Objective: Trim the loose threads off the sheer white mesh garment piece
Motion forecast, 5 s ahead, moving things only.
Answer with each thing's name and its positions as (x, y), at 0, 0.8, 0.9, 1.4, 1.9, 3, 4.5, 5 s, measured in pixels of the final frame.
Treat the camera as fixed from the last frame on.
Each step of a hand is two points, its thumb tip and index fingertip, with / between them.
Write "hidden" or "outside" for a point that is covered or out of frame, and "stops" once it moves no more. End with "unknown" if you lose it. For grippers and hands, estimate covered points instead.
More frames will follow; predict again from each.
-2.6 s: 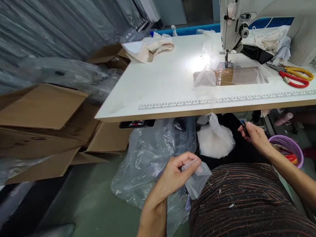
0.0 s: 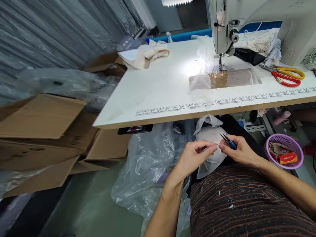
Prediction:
blue-handled thread snips: (230, 142) (229, 146) (225, 146) (221, 147) (221, 148) (231, 148) (234, 130) (231, 129)
sheer white mesh piece: (211, 159) (211, 159) (210, 160) (210, 160) (211, 160) (213, 163) (214, 143) (214, 143)
left hand: (219, 148)/(219, 148) (217, 149)/(213, 151) (217, 149)/(212, 152) (215, 149)/(213, 154) (217, 150)/(214, 154) (224, 156)/(220, 152) (200, 136)/(194, 132) (198, 137)/(193, 134)
right hand: (216, 147)/(222, 150) (217, 147)/(219, 155) (223, 140)/(220, 158) (219, 142)/(219, 156) (220, 142)/(218, 159) (219, 157)/(219, 154) (227, 126)/(228, 131) (229, 130)/(225, 130)

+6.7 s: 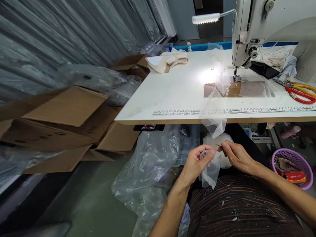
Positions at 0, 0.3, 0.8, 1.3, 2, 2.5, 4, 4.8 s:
blue-handled thread snips: (220, 146) (219, 148) (218, 149) (232, 151) (225, 150) (228, 144) (242, 133) (235, 150)
sheer white mesh piece: (210, 168) (212, 169) (213, 170) (216, 167) (216, 169) (218, 167) (222, 149) hidden
sheer white mesh piece: (214, 121) (214, 121) (214, 121) (214, 121) (214, 121) (214, 121) (214, 121) (214, 148)
left hand: (217, 150)/(217, 153) (217, 149)/(216, 152) (221, 152)/(217, 155) (222, 152)/(220, 154) (224, 152)/(224, 155) (227, 152)/(224, 157) (231, 157)/(230, 142) (228, 168)/(231, 164)
right hand: (220, 143)/(218, 154) (221, 146)/(223, 157) (218, 146)/(222, 157) (220, 154)/(224, 160) (228, 145)/(224, 159) (226, 144)/(224, 156) (233, 129)/(230, 130) (223, 152)/(222, 158)

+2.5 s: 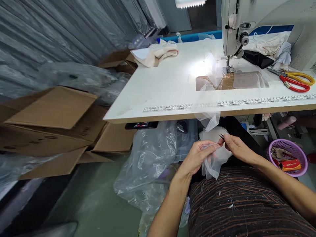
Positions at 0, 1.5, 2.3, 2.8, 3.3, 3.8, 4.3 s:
blue-handled thread snips: (223, 138) (236, 126) (229, 143) (228, 150) (217, 137) (215, 140) (218, 142)
sheer white mesh piece: (213, 160) (218, 143) hidden hidden hidden hidden hidden
sheer white mesh piece: (207, 115) (207, 115) (208, 142) (212, 161) (201, 157) (203, 158) (205, 161)
left hand: (221, 145)/(219, 150) (227, 150)/(226, 135) (222, 161)/(225, 156) (218, 143)/(219, 145) (212, 142)/(213, 143) (213, 141)/(213, 144) (215, 143)/(216, 147)
right hand: (220, 137)/(219, 149) (227, 122)/(224, 124) (217, 146)/(217, 151) (216, 153)/(219, 162) (216, 133)/(216, 146) (214, 137)/(217, 148) (220, 140)/(220, 150)

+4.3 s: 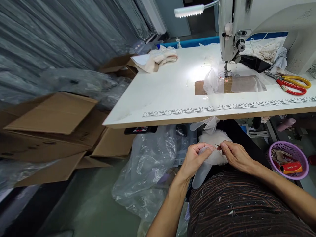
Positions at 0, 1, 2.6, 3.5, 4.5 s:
blue-handled thread snips: (218, 146) (238, 136) (246, 132) hidden (218, 146)
sheer white mesh piece: (204, 166) (221, 149) (217, 138) stops
sheer white mesh piece: (206, 124) (206, 124) (216, 125) (174, 167) (207, 162)
left hand: (215, 147)/(215, 151) (220, 146)/(218, 137) (224, 116)/(221, 118) (176, 154)/(175, 149) (211, 153)/(211, 151)
right hand: (219, 143)/(219, 154) (231, 136)/(230, 135) (239, 131)/(235, 130) (250, 123)/(248, 124) (218, 141)/(215, 155)

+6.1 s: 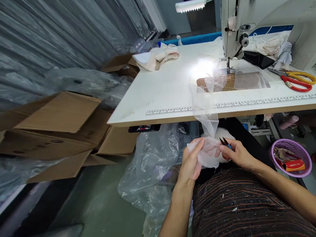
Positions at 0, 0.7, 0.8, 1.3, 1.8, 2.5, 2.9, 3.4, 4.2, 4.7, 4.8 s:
blue-handled thread snips: (227, 145) (229, 150) (228, 149) (230, 147) (232, 147) (221, 150) (220, 151) (234, 150) (239, 132) (242, 132) (238, 131)
sheer white mesh piece: (208, 151) (213, 172) (214, 170) (215, 155) (212, 161) (211, 163) (212, 163) (214, 162) (219, 145) (223, 147) (222, 147)
left hand: (207, 138)/(204, 140) (215, 150)/(214, 157) (220, 158)/(220, 153) (219, 151)/(219, 151) (220, 153)/(220, 147) (221, 153)/(217, 157) (221, 154)/(216, 159) (225, 159)/(220, 159) (210, 134)/(205, 128) (227, 153)/(226, 135) (227, 153)/(225, 137)
right hand: (217, 145)/(218, 154) (220, 156)/(219, 159) (221, 155)/(217, 154) (220, 150)/(219, 151) (216, 151)/(222, 153) (221, 146)/(224, 160) (219, 150)/(223, 158) (220, 157)/(225, 158) (229, 132)/(230, 135) (233, 130)/(234, 130) (230, 127)/(229, 128)

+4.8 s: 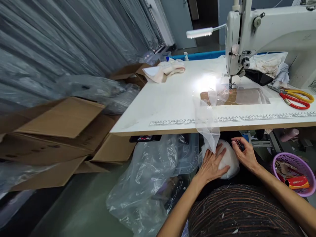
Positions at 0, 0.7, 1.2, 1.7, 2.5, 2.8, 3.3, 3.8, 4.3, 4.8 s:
blue-handled thread snips: (240, 145) (223, 168) (229, 185) (219, 165) (218, 167) (232, 186) (241, 155) (243, 149) (231, 163) (233, 166)
sheer white mesh piece: (207, 128) (208, 145) (210, 195) (211, 187) (210, 189) (214, 215) (223, 162) (226, 158) stops
sheer white mesh piece: hidden hidden (218, 140) (218, 140) (218, 140) (218, 140) (218, 140) (212, 140) (216, 167) (217, 188)
left hand: (228, 167)/(226, 149) (194, 164)/(198, 161) (217, 175)/(221, 174) (217, 170)/(219, 170) (218, 172)/(219, 174) (222, 190)/(224, 194) (217, 155)/(216, 152) (211, 141)/(211, 144) (215, 163)/(214, 148) (219, 165)/(215, 163)
right hand: (231, 141)/(230, 141) (212, 169)/(212, 171) (221, 191)/(222, 189) (218, 161)/(221, 176) (218, 165)/(223, 175) (221, 201)/(227, 195) (234, 155)/(236, 158) (233, 147)/(233, 150) (217, 164)/(217, 170) (221, 168)/(222, 174)

